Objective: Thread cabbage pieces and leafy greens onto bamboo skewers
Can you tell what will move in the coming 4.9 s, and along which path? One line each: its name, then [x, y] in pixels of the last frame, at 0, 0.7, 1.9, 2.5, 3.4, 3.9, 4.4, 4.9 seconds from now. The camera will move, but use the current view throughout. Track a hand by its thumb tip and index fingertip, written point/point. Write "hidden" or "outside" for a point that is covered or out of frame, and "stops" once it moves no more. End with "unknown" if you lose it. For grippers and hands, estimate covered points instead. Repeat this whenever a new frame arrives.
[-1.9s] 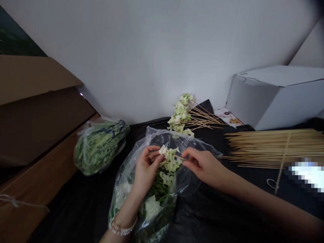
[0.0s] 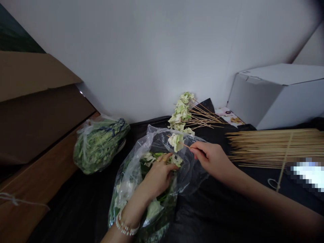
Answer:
bamboo skewer with cabbage: [185, 146] [185, 148] [184, 151] [187, 150] [184, 156] [181, 159] stops
pale cabbage piece: [172, 140] [170, 143] [168, 145] [172, 147] [169, 155] hidden hidden hidden
left hand: [170, 171]/[179, 168] [165, 169]/[175, 161] [175, 170]/[174, 169] [164, 153]/[164, 155] [162, 154]/[162, 151] [162, 155]/[161, 150] [162, 156]/[163, 152] [164, 157]/[164, 153]
right hand: [192, 150]/[191, 156] [190, 152]/[188, 157] [189, 154]/[188, 159] [192, 153]/[192, 159] [191, 158]/[190, 165] [188, 162]/[190, 170] [188, 163]/[190, 172] [187, 162]/[185, 169]

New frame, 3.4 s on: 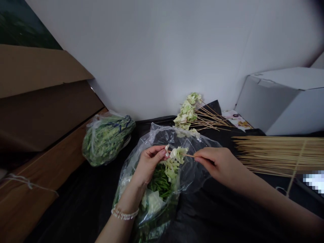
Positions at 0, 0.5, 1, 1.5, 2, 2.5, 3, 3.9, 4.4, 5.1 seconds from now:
bamboo skewer with cabbage: [189, 155] [186, 158] [185, 160] [185, 158] [192, 141] [192, 142] [188, 156] [187, 156] [186, 157] [191, 139]
white cabbage piece: [167, 150] [168, 152] [169, 153] [171, 154] [176, 133] [177, 134] [173, 151] [172, 151] [172, 152] hidden
small white cabbage piece: hidden hidden hidden hidden hidden [172, 153] [165, 149] [167, 148] [167, 149] [172, 127]
left hand: [167, 151]/[167, 148] [167, 152]/[166, 148] [168, 154]/[168, 150] [169, 155]/[169, 151] [175, 161]/[178, 162] [172, 157]/[173, 155] [168, 151]/[165, 150] [168, 151]/[165, 148] [169, 152]/[165, 150] [170, 152]/[166, 141]
right hand: [196, 158]/[195, 164] [193, 161]/[195, 169] [193, 163]/[194, 172] [192, 162]/[190, 168] [201, 146]/[199, 153] [200, 148]/[197, 153] [195, 158]/[196, 166] [194, 159]/[195, 167] [193, 160]/[192, 166] [196, 144]/[195, 149]

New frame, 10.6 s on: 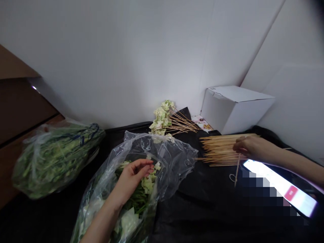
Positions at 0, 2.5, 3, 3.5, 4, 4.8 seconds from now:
bamboo skewer: hidden [181, 183] [164, 178] [171, 163] [174, 166] [177, 163]

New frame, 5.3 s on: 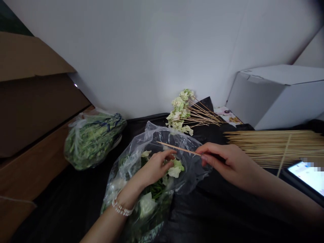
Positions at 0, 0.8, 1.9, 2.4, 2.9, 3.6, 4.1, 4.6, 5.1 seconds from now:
bamboo skewer: [197, 154] [199, 150] [195, 156] [191, 156] [191, 158] [195, 151] [198, 152] [195, 156] [196, 156]
light green cabbage piece: hidden [165, 145] [166, 143] [166, 144] [170, 149] [183, 147] [184, 147] [184, 152] [184, 152]
pale cabbage leaf piece: hidden hidden hidden hidden hidden hidden [169, 150] [165, 145] [166, 143]
left hand: [174, 164]/[178, 157] [168, 146]/[163, 145] [167, 148]/[165, 146] [168, 149]/[166, 147] [172, 154]/[171, 149] [175, 179]/[178, 171] [170, 148]/[169, 151] [164, 143]/[163, 144] [168, 146]/[166, 144]
right hand: [204, 156]/[195, 157] [206, 154]/[198, 154] [202, 158]/[197, 165] [201, 162]/[191, 160] [200, 166]/[193, 168] [199, 155]/[195, 160] [204, 154]/[197, 160] [202, 158]/[199, 166] [202, 158]/[200, 167]

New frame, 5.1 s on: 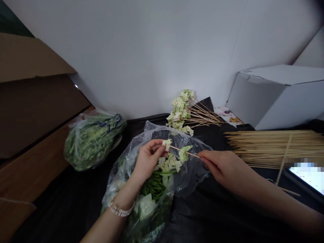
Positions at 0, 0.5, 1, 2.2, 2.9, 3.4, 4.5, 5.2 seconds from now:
bamboo skewer: [196, 156] [194, 160] [197, 151] [195, 157] [195, 158] [194, 157] [191, 158] [194, 149]
light green cabbage piece: [184, 153] [183, 156] [185, 146] [183, 152] [183, 154] [184, 153] [180, 155] [185, 146]
pale cabbage leaf piece: [167, 144] [169, 149] [180, 145] [177, 152] [178, 154] [178, 151] [174, 154] [178, 143]
small white cabbage piece: hidden hidden hidden [166, 146] [166, 145] [166, 146] [166, 146] [175, 142]
left hand: [169, 146]/[166, 144] [171, 152]/[171, 148] [171, 154]/[172, 153] [168, 146]/[166, 144] [168, 146]/[164, 145] [169, 148]/[166, 147] [167, 149]/[163, 145] [176, 162]/[179, 159]
right hand: [202, 158]/[201, 168] [205, 166]/[198, 169] [204, 157]/[199, 161] [201, 159]/[197, 167] [201, 160]/[200, 170] [202, 163]/[197, 168] [199, 161]/[194, 168] [202, 154]/[196, 160]

